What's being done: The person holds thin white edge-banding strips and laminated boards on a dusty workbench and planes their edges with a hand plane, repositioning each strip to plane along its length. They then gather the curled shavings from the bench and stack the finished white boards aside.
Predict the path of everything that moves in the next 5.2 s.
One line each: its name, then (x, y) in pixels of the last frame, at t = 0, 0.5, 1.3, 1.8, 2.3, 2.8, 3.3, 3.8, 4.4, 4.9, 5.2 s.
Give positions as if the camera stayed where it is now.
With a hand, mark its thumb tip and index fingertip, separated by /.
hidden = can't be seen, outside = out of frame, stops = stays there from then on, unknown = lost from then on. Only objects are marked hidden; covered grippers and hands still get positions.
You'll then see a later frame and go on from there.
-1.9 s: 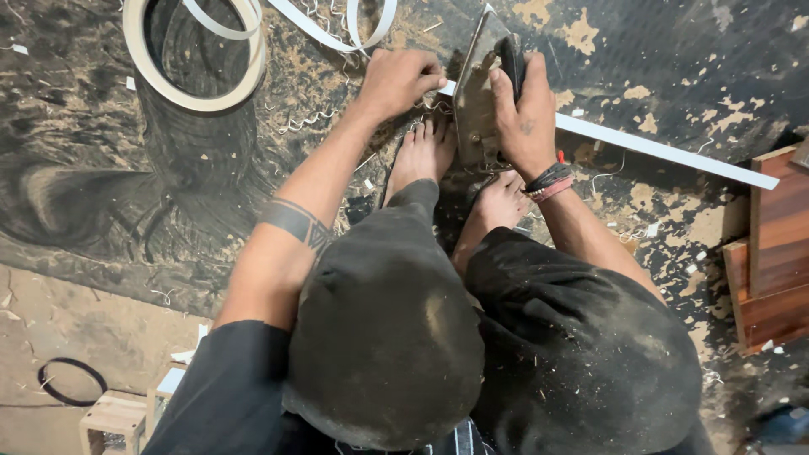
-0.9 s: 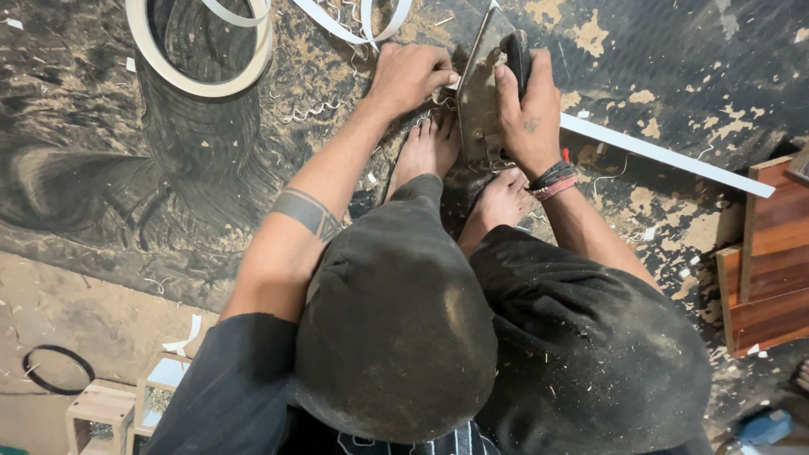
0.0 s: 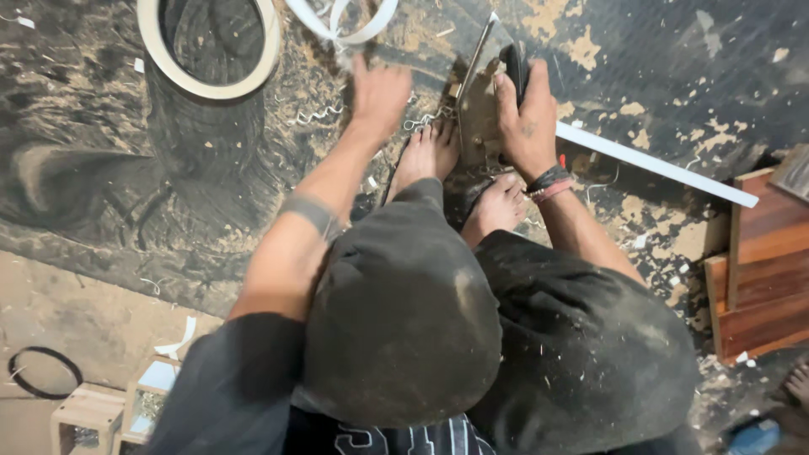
metal clothes iron with black handle: (488, 96) (490, 95) (537, 131) (581, 153) (555, 138) (434, 91) (566, 132) (604, 248) (562, 250) stops
long grey wood-grain board with white edge: (597, 145) (597, 145) (559, 150) (563, 151) (563, 149) (563, 146) (585, 152) (611, 159) (604, 146) (610, 129) (593, 137)
loose coil of white edge banding: (341, 18) (240, 16) stops
left hand: (409, 82)/(408, 74) (412, 83)/(427, 51) (435, 108)/(440, 88) (448, 108)/(452, 94) (442, 106)/(446, 92) (393, 74)/(402, 66) (454, 113)/(464, 97) (470, 118)/(476, 105) (466, 93)/(470, 90) (473, 78)/(478, 73) (487, 99)/(501, 71)
right hand: (502, 74)/(521, 70) (502, 76)/(521, 71) (559, 115)/(569, 117) (609, 140)/(614, 146) (581, 128)/(587, 127) (438, 81)/(452, 60) (586, 112)/(593, 109) (621, 243)/(617, 254) (647, 140)/(655, 136) (482, 66)/(512, 32) (563, 92)/(581, 75)

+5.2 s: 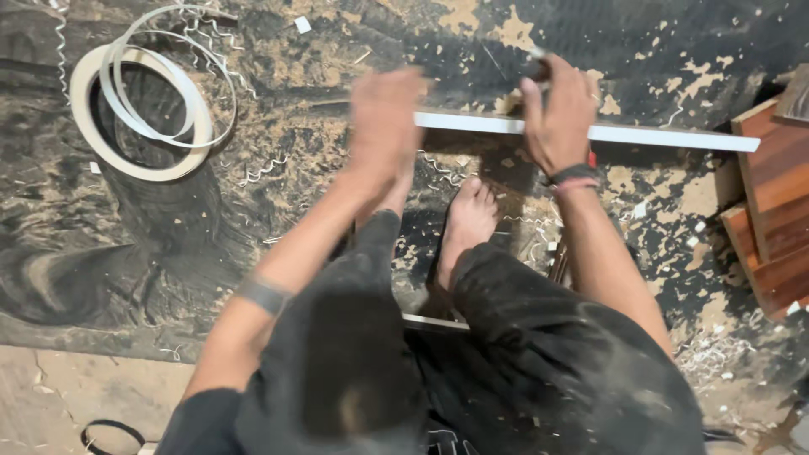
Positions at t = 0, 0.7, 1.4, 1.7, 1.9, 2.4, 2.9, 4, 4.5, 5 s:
long grey wood-grain board with white edge: (569, 130) (577, 130) (586, 129) (573, 136) (585, 140) (774, 145) (435, 176) (401, 173) (368, 168) (366, 168)
flat dark plane blade: hidden hidden hidden hidden hidden hidden hidden (582, 211) (575, 167) (569, 164)
left hand: (428, 115)/(434, 80) (416, 123)/(432, 80) (415, 109)/(426, 88) (408, 121)/(429, 93) (408, 143)/(422, 86) (459, 181)/(442, 43) (383, 203)/(389, 148) (226, 153)/(224, 149) (189, 149)/(178, 135) (194, 151)/(179, 134)
right hand: (520, 82)/(537, 53) (528, 101)/(541, 71) (565, 109)/(599, 63) (540, 139)/(582, 86) (496, 151)/(505, 98) (704, 187)/(761, 75) (515, 219)/(527, 204) (621, 190)/(606, 180) (575, 155)/(581, 145) (566, 152)/(567, 141)

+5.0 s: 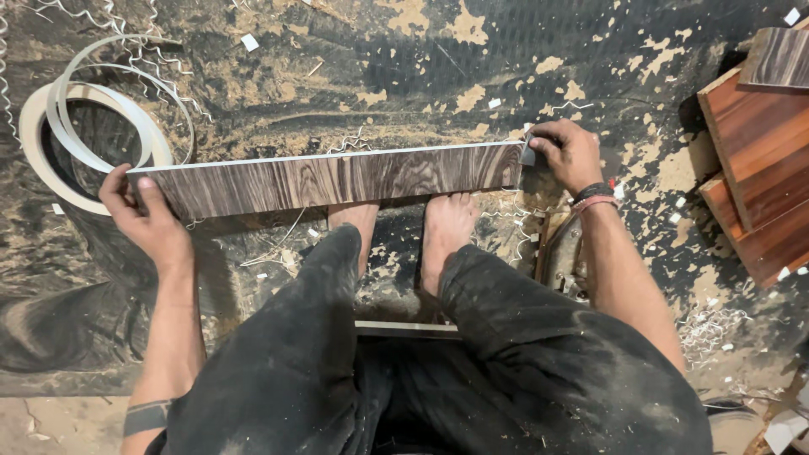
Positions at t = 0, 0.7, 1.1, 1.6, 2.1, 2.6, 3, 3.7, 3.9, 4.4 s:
long grey wood-grain board with white edge: (331, 179) (319, 182) (343, 175) (340, 179) (403, 170) (409, 172) (409, 181) (444, 182) (440, 181) (460, 183)
flat dark plane blade: (537, 153) (574, 144) (597, 147) (561, 124) (622, 139) (442, 118) (482, 129) (508, 153) (449, 125) (453, 152)
left hand: (145, 182)/(126, 167) (158, 188)/(122, 162) (180, 185)/(145, 156) (195, 189)/(144, 156) (287, 183)/(237, 137) (288, 184)/(237, 139) (302, 187)/(257, 139) (346, 207)/(316, 157) (346, 205)/(313, 157) (351, 208)/(323, 158)
right hand: (532, 141)/(532, 130) (534, 132)/(530, 127) (545, 136)/(542, 133) (505, 141)/(501, 141) (567, 143)/(563, 145) (400, 139)/(389, 140) (429, 138)/(424, 130) (455, 161)/(451, 154) (388, 153)/(383, 156) (405, 141)/(405, 132)

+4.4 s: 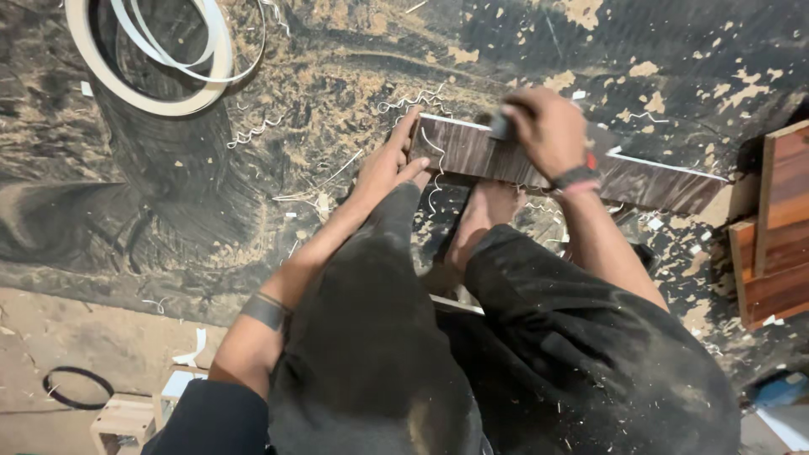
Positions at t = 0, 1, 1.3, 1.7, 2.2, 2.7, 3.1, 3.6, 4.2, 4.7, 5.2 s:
long grey wood-grain board with white edge: (562, 164) (566, 175) (557, 177) (557, 176) (657, 178) (778, 194) outside stops
flat dark plane blade: (550, 133) (536, 230) hidden hidden hidden hidden hidden hidden hidden hidden hidden
bunch of curled white shavings: hidden hidden hidden hidden hidden (500, 151) (500, 151) (500, 151) (575, 168) (516, 135) (470, 134)
left hand: (422, 164)/(410, 106) (427, 124)/(424, 124) (411, 131)/(410, 132) (409, 132)/(408, 134) (488, 172)/(495, 152) (479, 180)/(486, 154) (462, 191)/(472, 174) (453, 183)/(461, 166) (455, 176)/(464, 164) (429, 124)/(438, 91) (451, 159)/(473, 141)
right hand: (505, 110)/(505, 100) (532, 226)/(551, 214) (554, 195)/(556, 187) (561, 184)/(561, 186) (653, 203)/(655, 188) (657, 191)/(647, 176) (633, 178)/(628, 165) (515, 196)/(550, 161) (639, 189)/(675, 174) (542, 135)/(544, 114) (478, 157)/(477, 141)

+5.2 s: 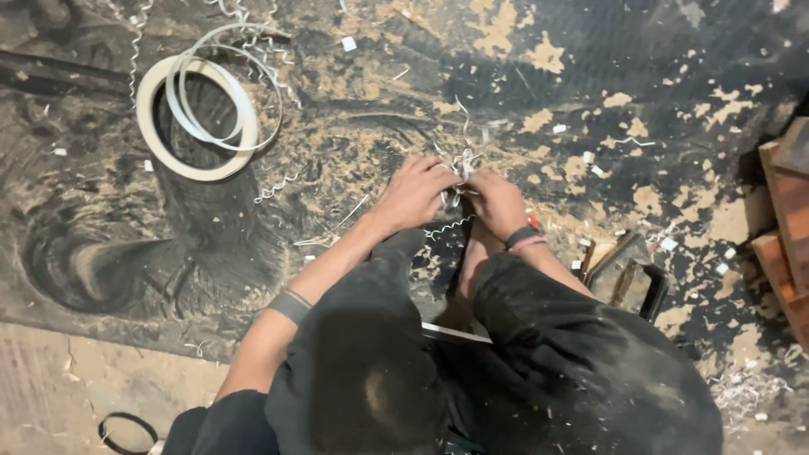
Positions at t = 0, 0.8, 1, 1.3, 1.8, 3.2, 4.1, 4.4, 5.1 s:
bunch of curled white shavings: (458, 174) (452, 176) (449, 177) (461, 165) (481, 184) (489, 196) (487, 163) (465, 143) (481, 102)
left hand: (437, 197)/(455, 180) (280, 29)/outside (280, 43)/(275, 29) (403, 148)/(402, 139) (357, 159)/(350, 135) (335, 268)/(324, 245) (408, 159)/(407, 150) (406, 163)/(406, 145) (474, 142)/(482, 116)
right hand: (468, 194)/(465, 180) (459, 212)/(443, 188) (456, 204)/(450, 194) (473, 181)/(474, 161) (496, 196)/(492, 185) (483, 205)/(492, 186) (495, 175)/(500, 162) (466, 176)/(468, 136) (476, 152)/(476, 113)

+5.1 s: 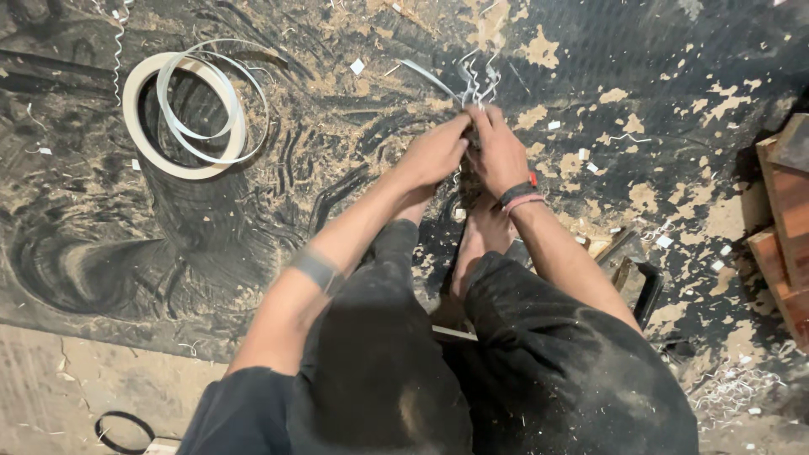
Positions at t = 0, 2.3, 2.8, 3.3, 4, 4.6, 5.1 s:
stack of white marble-pattern boards: hidden hidden hidden hidden (344, 64) (420, 40) (509, 29)
right hand: (469, 150)/(469, 110) (476, 175)/(470, 161) (471, 181)/(469, 164) (467, 180)/(464, 165) (465, 167)/(467, 152) (459, 159)/(481, 106) (491, 146)/(518, 113)

